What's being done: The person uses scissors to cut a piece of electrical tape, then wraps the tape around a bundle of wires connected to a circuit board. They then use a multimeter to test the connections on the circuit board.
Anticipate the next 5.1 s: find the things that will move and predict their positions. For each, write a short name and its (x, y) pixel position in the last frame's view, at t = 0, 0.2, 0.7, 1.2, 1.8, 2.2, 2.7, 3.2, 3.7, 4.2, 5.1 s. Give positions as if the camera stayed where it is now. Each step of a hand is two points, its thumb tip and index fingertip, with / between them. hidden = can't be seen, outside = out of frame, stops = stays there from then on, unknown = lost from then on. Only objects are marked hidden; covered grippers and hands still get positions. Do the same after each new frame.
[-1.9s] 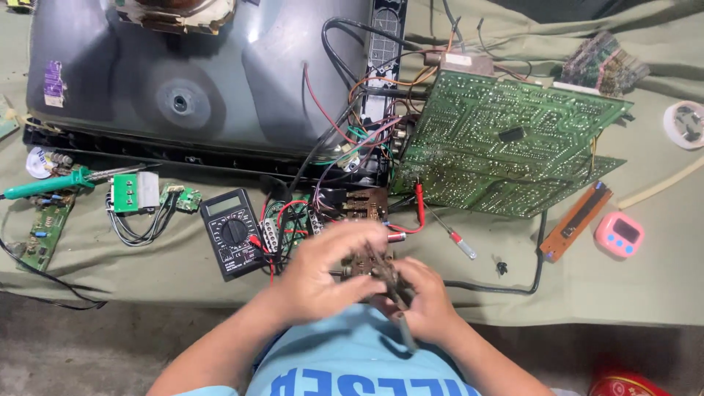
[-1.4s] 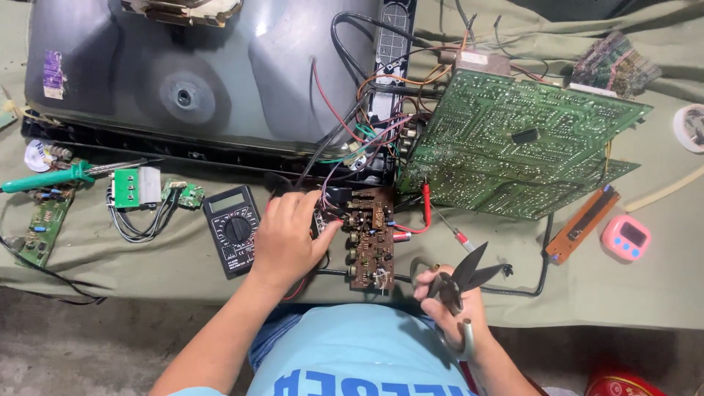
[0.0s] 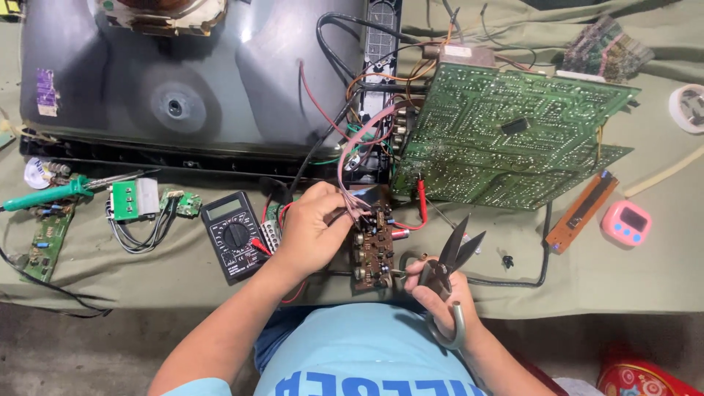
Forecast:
large metal scissors: (440, 277) (441, 276) (409, 281) (417, 279) (454, 286) (475, 282) (433, 224) (458, 228) (402, 278) (373, 262) (379, 259)
roll of black electrical tape: (354, 206) (377, 196) (377, 204) (401, 183) (407, 264) (419, 288) (404, 306) (408, 268) (367, 165) (374, 163) (362, 179)
pink wire bundle: (343, 163) (337, 156) (337, 143) (344, 136) (366, 172) (381, 182) (389, 196) (352, 179) (375, 140) (384, 129) (382, 133)
small brown circuit board: (372, 249) (378, 248) (371, 255) (371, 249) (377, 212) (369, 221) (371, 225) (371, 225) (370, 252) (387, 241) (387, 245)
left hand: (355, 211)/(365, 203) (357, 208)/(358, 197) (365, 198)/(361, 187) (387, 177)/(373, 173) (406, 251)/(410, 243) (423, 267)/(414, 264) (417, 283)/(408, 283) (408, 280)/(400, 278) (337, 209)/(354, 171) (307, 244)/(354, 170) (303, 259)/(347, 192)
right hand: (417, 289)/(408, 274) (418, 288)/(408, 272) (389, 298)/(380, 280) (407, 303)/(387, 286) (506, 313)/(435, 319) (513, 327)/(443, 304) (401, 244)/(407, 233) (436, 249)/(432, 233) (446, 328)/(376, 311) (415, 307)/(353, 301) (419, 288)/(362, 302)

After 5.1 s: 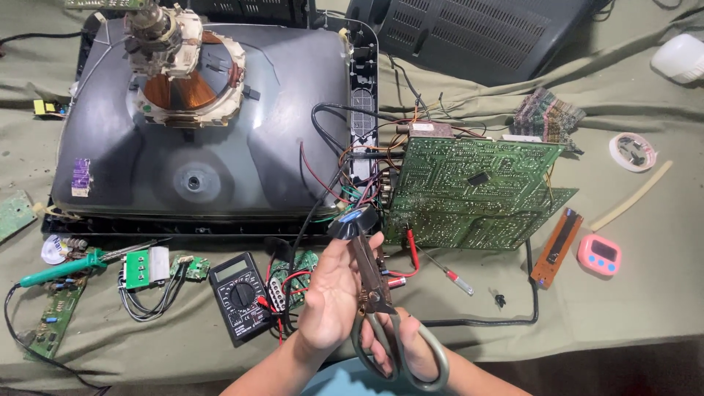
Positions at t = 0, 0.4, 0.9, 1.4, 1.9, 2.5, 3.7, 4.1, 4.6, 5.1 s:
large metal scissors: (376, 299) (370, 306) (370, 310) (367, 311) (365, 342) (347, 375) (379, 359) (372, 336) (385, 352) (393, 361)
roll of black electrical tape: (355, 222) (361, 217) (367, 223) (365, 226) (364, 263) (332, 299) (385, 287) (373, 263) (390, 284) (397, 303)
pink wire bundle: (368, 189) (367, 190) (364, 193) (365, 193) (361, 207) (351, 218) (351, 222) (350, 217) (347, 227) (347, 233)
small brown circuit board: (382, 284) (380, 290) (381, 290) (382, 298) (378, 316) (368, 334) hidden hidden hidden (360, 279)
left hand: (310, 297)/(344, 238) (337, 236)/(343, 239) (336, 241)/(344, 241) (332, 243)/(337, 245) (328, 274)/(332, 272) (301, 305)/(304, 302) (353, 298)/(359, 298) (345, 278)/(346, 278) (359, 298)/(362, 297) (364, 310)/(366, 312)
right hand: (414, 321)/(364, 345) (398, 335)/(359, 347) (404, 354)/(357, 342) (405, 364)/(353, 349) outside/(353, 371) outside outside/(369, 392) (402, 378)/(360, 369) outside/(370, 386) outside/(381, 393)

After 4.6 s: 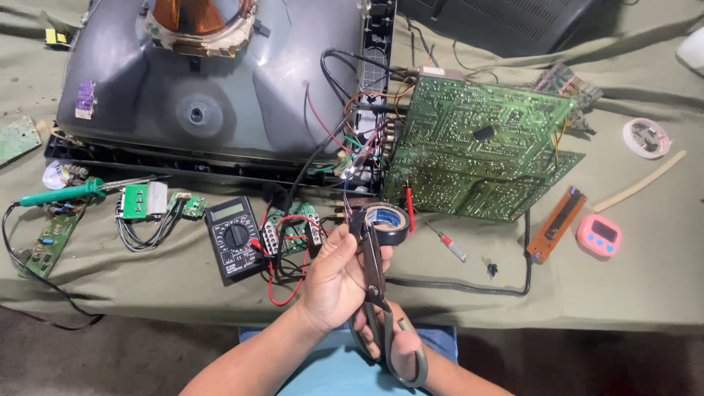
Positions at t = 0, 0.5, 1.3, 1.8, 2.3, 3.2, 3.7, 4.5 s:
large metal scissors: (374, 295) (381, 306) (471, 293) (474, 267) (438, 243) (457, 259) (445, 250) (324, 264)
roll of black electrical tape: (386, 223) (392, 237) (18, 195) (78, 205) (131, 213) (279, 48) (293, 60) (290, 60)
left hand: (354, 239)/(356, 239) (357, 251)/(359, 254) outside unknown
right hand: (420, 340)/(356, 328) (419, 355)/(366, 339) (454, 309)/(467, 291) (462, 282)/(483, 279) (418, 253)/(427, 228) (438, 267)/(445, 248) (426, 263)/(432, 242) (322, 287)/(332, 263)

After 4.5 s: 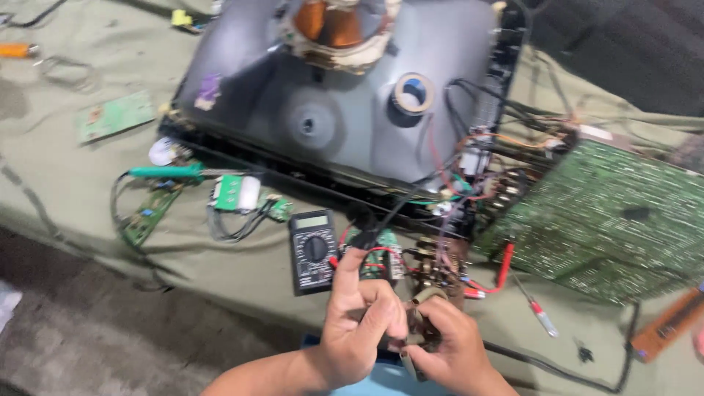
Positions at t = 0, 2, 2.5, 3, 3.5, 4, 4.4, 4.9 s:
large metal scissors: (414, 330) hidden (165, 149) hidden hidden hidden hidden hidden
cut piece of black tape: (363, 239) hidden hidden hidden (463, 260) (478, 218) (445, 214) (458, 226)
pink wire bundle: (443, 225) (443, 225) (443, 225) (443, 225) (445, 220) (451, 200) (458, 206) (463, 205)
right hand: (399, 344)/(412, 319) (459, 319)/(451, 306) (456, 316)/(450, 304) (482, 296)/(483, 286) (457, 279)/(461, 266) (481, 257)/(486, 248) (475, 251)/(480, 239) (476, 245)/(471, 235)

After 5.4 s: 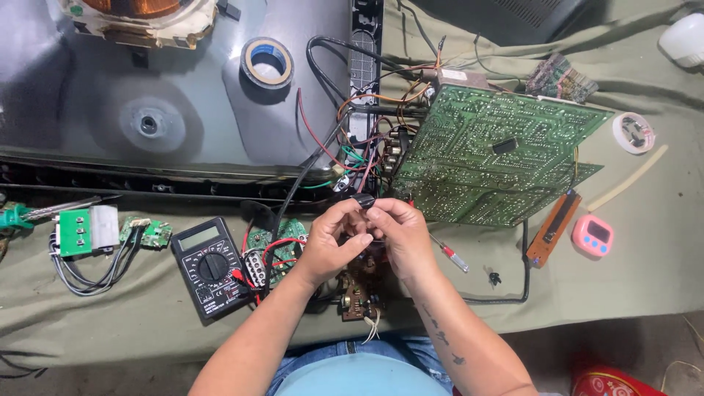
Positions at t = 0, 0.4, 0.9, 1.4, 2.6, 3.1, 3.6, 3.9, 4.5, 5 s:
cut piece of black tape: (363, 201) (361, 207) (370, 218) (376, 216) (426, 228) (426, 208) (403, 190) (392, 196) (393, 195) (404, 195)
pink wire bundle: (365, 176) (362, 180) (361, 184) (363, 185) (353, 184) (364, 184) stops
left hand: (372, 239)/(368, 208) (360, 223)/(363, 211) (360, 226)/(366, 225) (368, 229)/(373, 222) (381, 238)/(383, 226) (382, 231)/(387, 233) (376, 232)/(377, 237) (372, 232)/(370, 240) (373, 232)/(371, 241) (372, 230)/(375, 232)
right hand: (371, 211)/(368, 206) (364, 216)/(365, 216) (369, 224)/(372, 228) (387, 222)/(376, 216) (427, 234)/(431, 235) (411, 237)/(427, 215) (380, 234)/(399, 190) (376, 237)/(389, 197) (376, 230)/(389, 194) (384, 230)/(406, 192)

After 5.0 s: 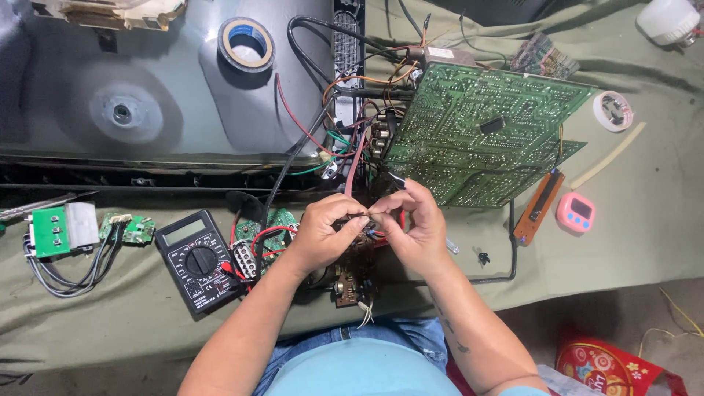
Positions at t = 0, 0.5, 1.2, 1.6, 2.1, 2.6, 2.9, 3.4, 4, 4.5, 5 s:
cut piece of black tape: (396, 179) (413, 173) (389, 200) (388, 200) (391, 199) (381, 208) (377, 206) (380, 197) (378, 201) stops
left hand: (365, 217)/(367, 218) (374, 207)/(376, 211) (370, 206)/(374, 207) (371, 205)/(375, 204) (372, 206)/(375, 204) (374, 211)/(375, 211) (374, 209)/(372, 216) (373, 207)/(373, 202) (372, 209)/(366, 205) (370, 209)/(362, 205) (369, 207)/(365, 193)
right hand: (376, 215)/(397, 176) (409, 202)/(415, 180) (394, 208)/(394, 205) (389, 205)/(396, 209) (390, 203)/(398, 208) (383, 212)/(394, 220) (385, 212)/(398, 221) (386, 209)/(396, 220) (386, 210)/(395, 221) stops

